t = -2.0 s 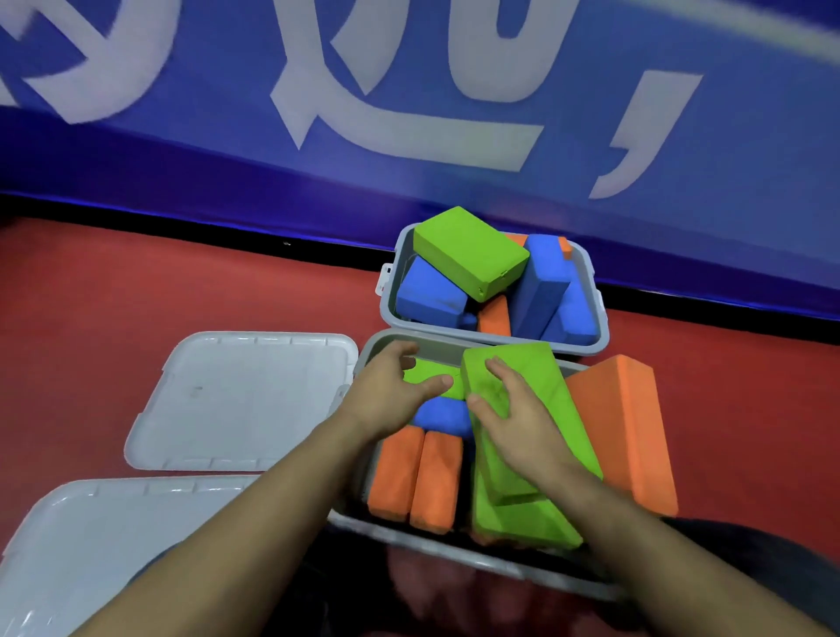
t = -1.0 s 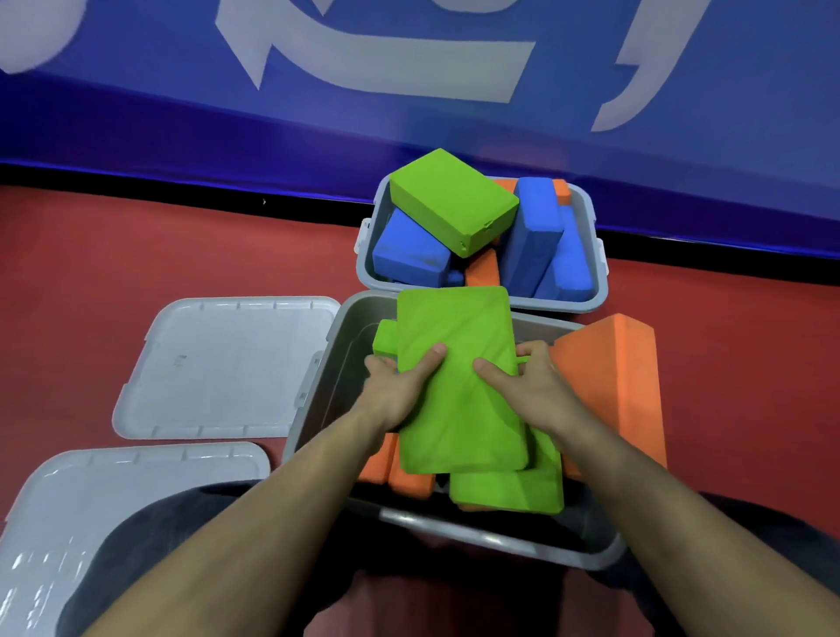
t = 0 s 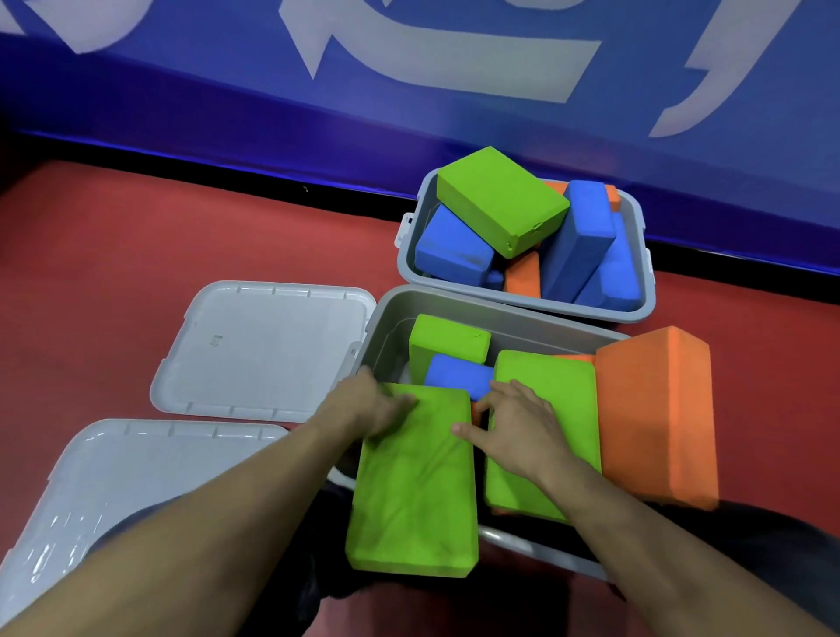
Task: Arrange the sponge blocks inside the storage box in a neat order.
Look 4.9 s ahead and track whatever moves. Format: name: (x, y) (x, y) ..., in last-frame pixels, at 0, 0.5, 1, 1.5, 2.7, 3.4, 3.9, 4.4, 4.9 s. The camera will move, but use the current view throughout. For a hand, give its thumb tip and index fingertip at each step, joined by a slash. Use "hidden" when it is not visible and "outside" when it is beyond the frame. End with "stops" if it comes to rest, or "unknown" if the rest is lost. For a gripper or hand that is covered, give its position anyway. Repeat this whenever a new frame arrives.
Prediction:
green foam block: (545, 431) (543, 441) (547, 466) (548, 465) (551, 487) stops
left hand: (422, 394)/(379, 384) (439, 346)/(420, 327) (451, 373)/(431, 377) (441, 376)/(423, 381) (435, 333)/(424, 324) (437, 365)/(418, 399) (436, 332)/(420, 363) (439, 348)/(431, 315) (443, 351)/(431, 323)
right hand: (450, 427)/(471, 411) (484, 375)/(504, 348) (489, 375)/(518, 369) (498, 368)/(529, 357) (470, 393)/(484, 367) (464, 395)/(475, 375) (471, 403)/(475, 382) (469, 408)/(469, 383) (469, 402)/(474, 379)

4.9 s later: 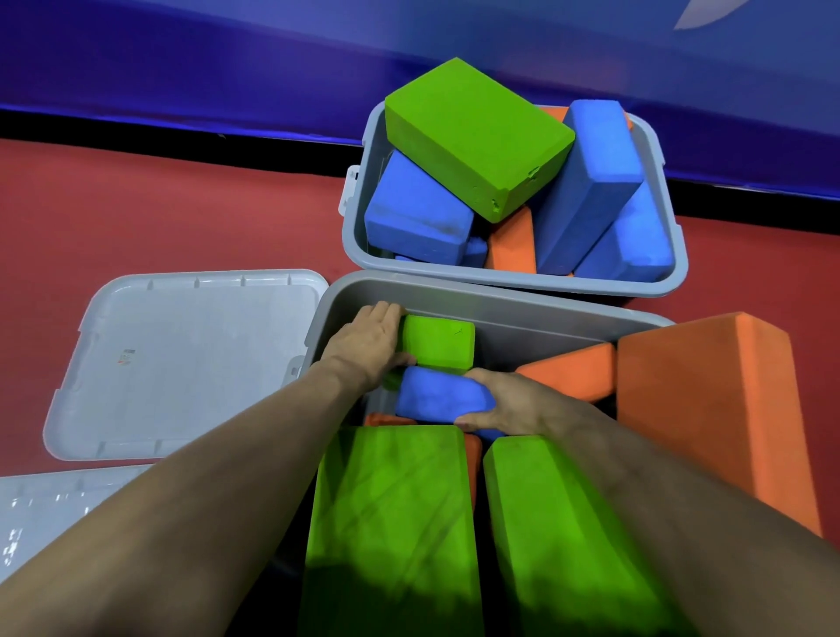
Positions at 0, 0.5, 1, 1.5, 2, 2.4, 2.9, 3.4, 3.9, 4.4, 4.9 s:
green foam block: (430, 343) (432, 344) (417, 347) (412, 345) (406, 336) (396, 349) (393, 353) (356, 333) (376, 333) (400, 335) (403, 350)
blue foam block: (445, 398) (444, 398) (438, 417) (437, 399) (439, 390) (484, 360) (544, 355) (602, 313) (600, 331) (567, 355) (520, 357)
left hand: (416, 358)/(397, 319) (419, 356)/(407, 312) (399, 357)/(387, 300) (393, 361)/(386, 308) (399, 341)/(380, 304) (399, 342)/(378, 304) (414, 355)/(361, 313) (363, 313)/(265, 303) (396, 320)/(290, 314) (429, 352)/(357, 324) (437, 372)/(370, 335)
right hand: (457, 425)/(460, 387) (457, 428)/(462, 389) (464, 398)/(463, 370) (464, 435)/(456, 381) (462, 423)/(458, 376) (543, 382)/(524, 333) (639, 377)/(606, 321) (611, 287)/(664, 297) (590, 302)/(622, 316) (541, 341)/(568, 350) (492, 342)/(540, 360)

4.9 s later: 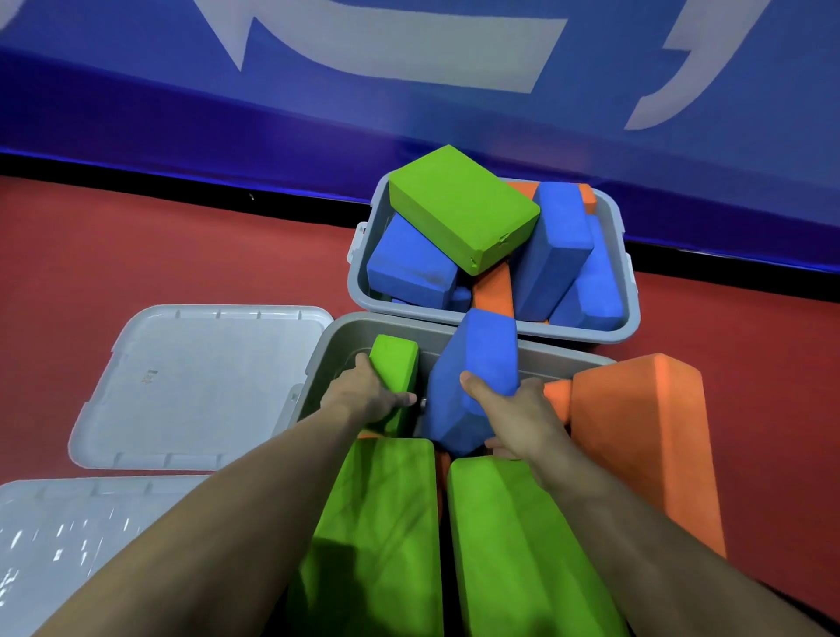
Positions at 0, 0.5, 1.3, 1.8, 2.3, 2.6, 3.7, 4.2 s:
green foam block: (525, 552) (525, 552) (525, 552) (525, 552) (525, 552) (536, 571) (527, 475) (394, 356)
green foam block: (391, 378) (391, 386) (383, 384) (380, 388) (367, 455) stops
blue foam block: (472, 381) (443, 387) (432, 398) (430, 400) (437, 441) stops
left hand: (418, 398)/(364, 364) (406, 387)/(387, 389) (399, 392)/(382, 395) (394, 375)/(369, 390) (415, 452)/(372, 424) (460, 466)/(414, 437) (476, 386)/(441, 362) (349, 344)/(325, 360)
right hand: (455, 370)/(501, 389) (412, 391)/(460, 392) (418, 402)/(432, 405) (427, 402)/(445, 395) (479, 506)/(509, 439) (491, 492)/(523, 420) (512, 380)/(561, 319) (491, 377)/(538, 341)

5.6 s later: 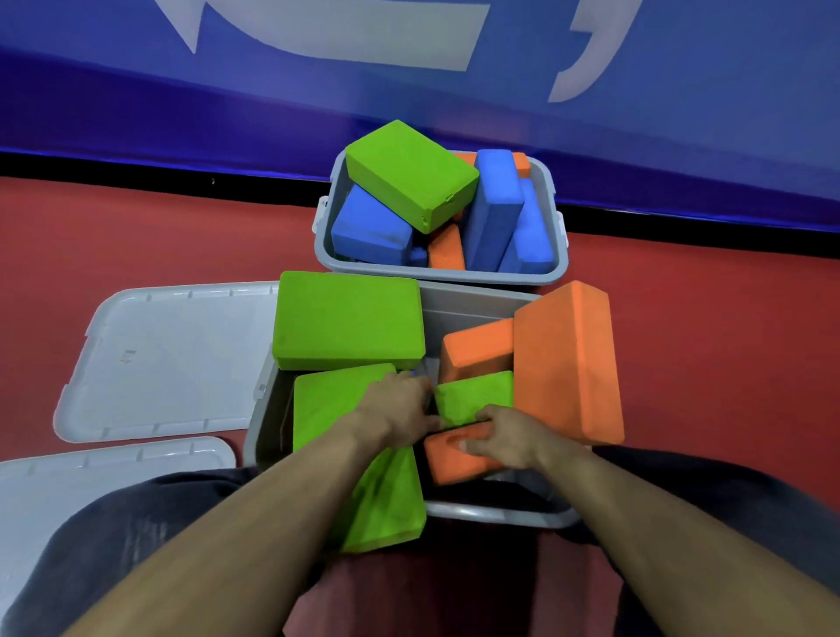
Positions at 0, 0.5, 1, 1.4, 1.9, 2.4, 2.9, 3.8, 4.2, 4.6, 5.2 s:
orange foam block: (568, 364) (568, 364) (533, 336) (427, 283) (342, 289) stops
orange foam block: (462, 453) (476, 453) (476, 453) (476, 453) (476, 453) (467, 454) (472, 448) (504, 443) (519, 439) (526, 431) (547, 421)
green foam block: (474, 398) (474, 398) (474, 398) (474, 398) (474, 398) (474, 398) (474, 398) (474, 398) (502, 380) (505, 373) (486, 404)
left hand: (445, 421)/(429, 391) (426, 449)/(413, 387) (478, 398)/(434, 340) (401, 295)/(380, 303) (415, 334)/(379, 298) (431, 452)/(417, 396) (429, 451)/(411, 385) (459, 421)/(442, 377) (467, 422)/(446, 371) (478, 397)/(449, 365) (483, 401)/(438, 379)
right hand: (454, 447)/(477, 421) (453, 379)/(477, 343) (518, 342)/(580, 286) (469, 293)/(488, 284) (459, 421)/(481, 392) (467, 488)/(459, 425) (467, 470)/(489, 428) (488, 464)/(500, 402) (505, 452)/(520, 402) (504, 433)/(533, 399) (527, 389)/(585, 391)

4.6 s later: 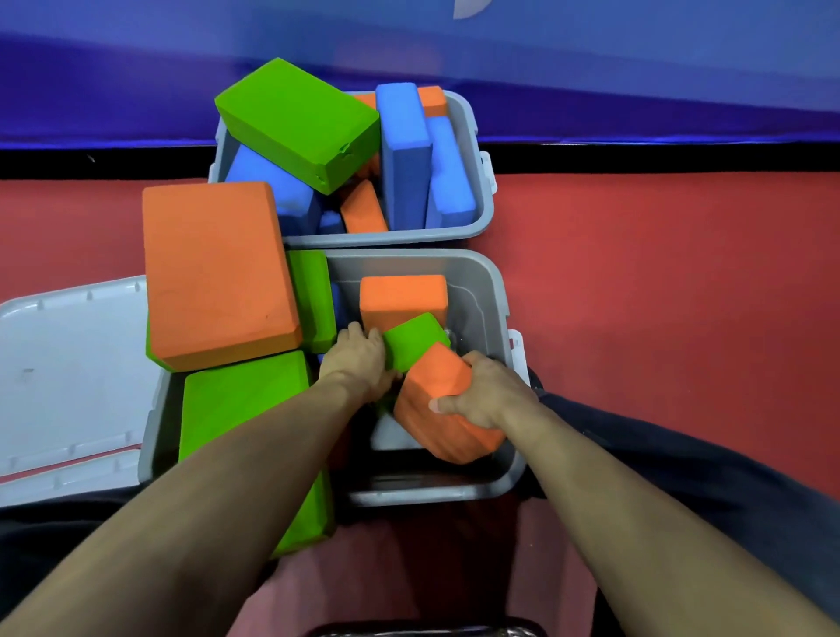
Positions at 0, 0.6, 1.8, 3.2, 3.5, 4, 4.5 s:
green foam block with dark scuffs: (252, 440) (252, 440) (252, 440) (252, 440) (244, 474) (345, 462) (420, 356)
orange foam block: (446, 403) (469, 388) (432, 402) (407, 424) stops
green foam block: (415, 344) (398, 380) (365, 418) (348, 433) stops
left hand: (403, 370)/(371, 339) (408, 374)/(359, 355) (387, 441)/(363, 357) (280, 430)/(242, 360) (283, 432)/(238, 354) (346, 423)/(306, 374) (422, 282)/(396, 275)
right hand: (425, 407)/(459, 363) (448, 357)/(513, 348) (410, 378)/(451, 337) (360, 376)/(395, 343) (271, 424)/(320, 411) (347, 401)/(358, 410) (469, 239)/(445, 269)

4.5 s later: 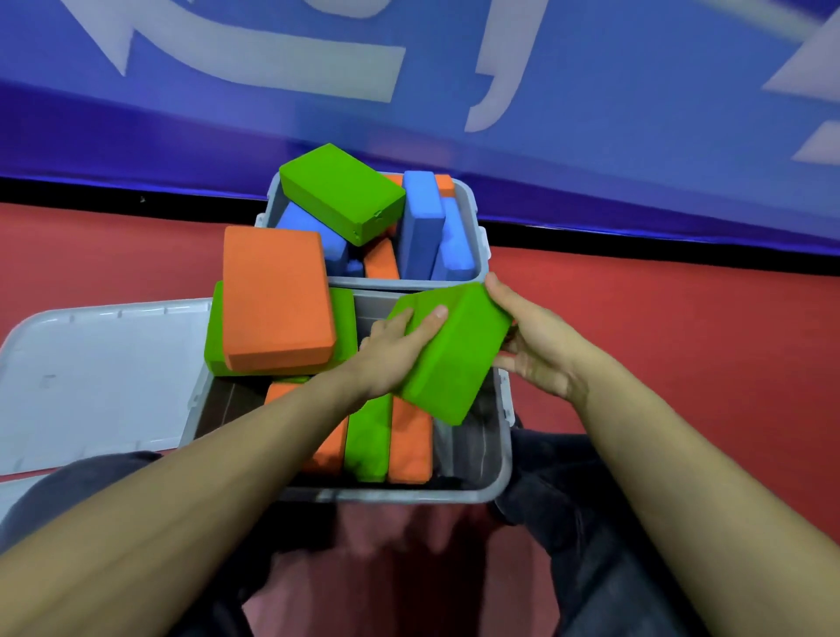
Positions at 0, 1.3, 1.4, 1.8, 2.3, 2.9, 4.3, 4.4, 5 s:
green foam block with dark scuffs: (449, 349) (470, 392) (469, 406) (458, 428) (452, 438) (453, 430) stops
left hand: (452, 302)/(420, 306) (457, 354)/(451, 379) (451, 371)/(448, 393) (400, 419)/(390, 390) (387, 437)/(383, 399) (404, 393)/(387, 366) (371, 421)/(349, 383) (371, 420)/(348, 383) (370, 432)/(354, 391)
right hand: (483, 279)/(461, 301) (452, 353)/(459, 358) (451, 371)/(459, 375) (441, 405)/(451, 399) (434, 420)/(450, 410) (413, 353)/(430, 322) (398, 367)/(419, 336) (391, 359)/(425, 335) (389, 335)/(417, 332)

